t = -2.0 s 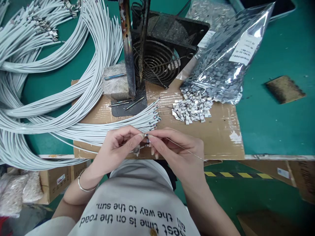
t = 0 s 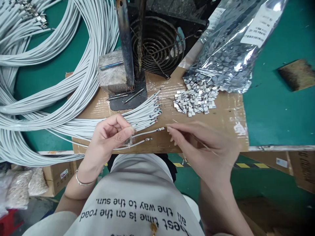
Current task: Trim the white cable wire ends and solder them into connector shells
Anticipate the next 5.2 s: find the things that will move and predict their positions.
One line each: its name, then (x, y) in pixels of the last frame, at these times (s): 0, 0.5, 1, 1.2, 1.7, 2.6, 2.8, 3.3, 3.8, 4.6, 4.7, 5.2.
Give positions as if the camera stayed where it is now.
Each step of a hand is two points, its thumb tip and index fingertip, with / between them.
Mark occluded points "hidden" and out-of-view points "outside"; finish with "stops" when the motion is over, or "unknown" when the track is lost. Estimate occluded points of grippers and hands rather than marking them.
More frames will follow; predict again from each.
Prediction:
thin solder wire: (198, 140) (192, 174) (192, 154) (203, 143) (199, 178) (220, 148) (218, 149) (183, 148) (181, 150) (181, 151) (181, 151) (178, 150)
white cable: (116, 134) (117, 133) (115, 134) (115, 132) (115, 131) (117, 129) (118, 131) (120, 138) stops
small metal connector shell: hidden hidden hidden hidden hidden (177, 132) (176, 133) (144, 133) (143, 136) (143, 137) (143, 138) (141, 132)
left hand: (139, 127)/(128, 135) (138, 125)/(128, 133) (135, 125)/(128, 132) (134, 124)/(127, 132) (136, 123)/(129, 131) (134, 123)/(129, 130) (137, 125)/(132, 132) (143, 135)/(135, 139) (142, 134)/(134, 140) (141, 132)/(132, 144) (143, 133)/(132, 145) (140, 128)/(133, 140)
right hand: (171, 129)/(166, 128) (171, 138)/(154, 132) (166, 133)/(158, 136) (170, 130)/(164, 132) (171, 139)/(155, 135) (178, 130)/(175, 130) (178, 132)/(176, 131) (147, 133)/(140, 130) (145, 135)/(140, 134) (143, 137)/(142, 140) (144, 138)/(142, 140) (142, 133)/(139, 136)

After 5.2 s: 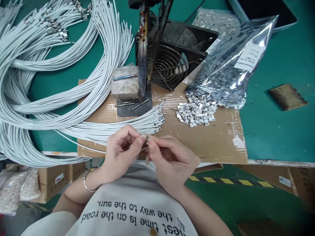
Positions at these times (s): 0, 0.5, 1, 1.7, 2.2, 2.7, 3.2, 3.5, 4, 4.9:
thin solder wire: (183, 156) (180, 154) (187, 148) (188, 146) (188, 146) (193, 162) (186, 149) (182, 143) (176, 131) (176, 121)
white cable: (129, 144) (128, 135) (127, 136) (129, 136) (130, 136) (130, 134) (127, 126) (126, 122) (124, 116) (123, 110)
small metal connector shell: (148, 138) (150, 132) (154, 131) (150, 132) (149, 133) (150, 131) (146, 120) (145, 116) (143, 108) (144, 100)
left hand: (147, 134)/(140, 145) (143, 130)/(140, 134) (141, 132)/(139, 135) (144, 132)/(143, 136) (145, 132)/(143, 137) (145, 131)/(143, 135) (141, 122)/(138, 126) (140, 117)/(138, 122) (138, 110)/(137, 115) (136, 103)/(137, 107)
right hand: (149, 139)/(146, 141) (154, 136)/(149, 131) (155, 130)/(154, 131) (154, 129)/(152, 131) (152, 130)/(151, 133) (171, 128)/(155, 121) (165, 126)/(166, 136) (156, 125)/(160, 130) (153, 115)/(159, 122) (153, 108)/(157, 111)

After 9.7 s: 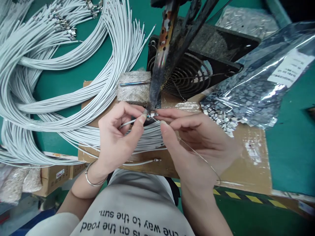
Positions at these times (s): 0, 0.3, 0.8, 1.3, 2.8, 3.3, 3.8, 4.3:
thin solder wire: (194, 151) (193, 151) (192, 150) (192, 148) (190, 148) (188, 150) (189, 149) (275, 158)
white cable: (128, 123) (128, 123) (128, 123) (128, 124) (127, 123) (127, 123) (128, 123) (141, 164)
small metal connector shell: (153, 115) (152, 115) (152, 115) (153, 115) (152, 115) (152, 116) (152, 116) (171, 167)
left hand: (145, 116)/(145, 121) (145, 117)/(145, 122) (145, 117)/(145, 123) (146, 118)/(146, 123) (146, 116)/(145, 122) (145, 118)/(145, 122) (145, 118)/(145, 122) (154, 163)/(156, 168)
right hand: (162, 124)/(165, 131) (162, 124)/(165, 130) (162, 124)/(164, 130) (161, 123)/(164, 129) (160, 122)/(161, 127) (159, 125)/(161, 131) (159, 124)/(162, 130) outside/(236, 137)

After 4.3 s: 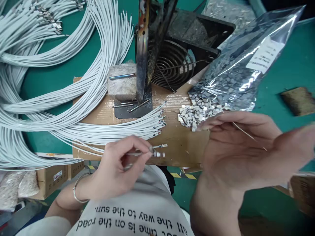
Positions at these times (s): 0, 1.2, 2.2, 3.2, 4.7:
thin solder wire: (249, 135) hidden hidden hidden (188, 157)
white cable: hidden hidden (123, 150) (119, 165) (125, 147)
left hand: (147, 153)/(148, 156) (127, 141)/(115, 130) (126, 148)/(129, 148) (136, 173)/(128, 174) (148, 145)/(143, 150)
right hand: (288, 113)/(218, 120) (235, 132)/(187, 137) (239, 132)/(193, 137) (176, 143)/(183, 139) (154, 143)/(156, 146)

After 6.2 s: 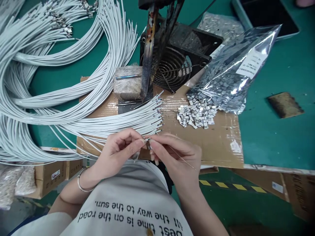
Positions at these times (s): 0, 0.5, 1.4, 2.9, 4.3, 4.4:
thin solder wire: (182, 158) (185, 154) hidden (186, 154) (191, 181) hidden
left hand: (147, 139)/(142, 148) (151, 144)/(143, 149) (147, 135)/(142, 146) (147, 131)/(142, 138) (148, 133)/(143, 137) (148, 134)/(144, 138)
right hand: (150, 142)/(147, 139) (150, 144)/(150, 144) (150, 139)/(150, 140) (154, 137)/(150, 136) (158, 141)/(152, 134) (157, 144)/(146, 138)

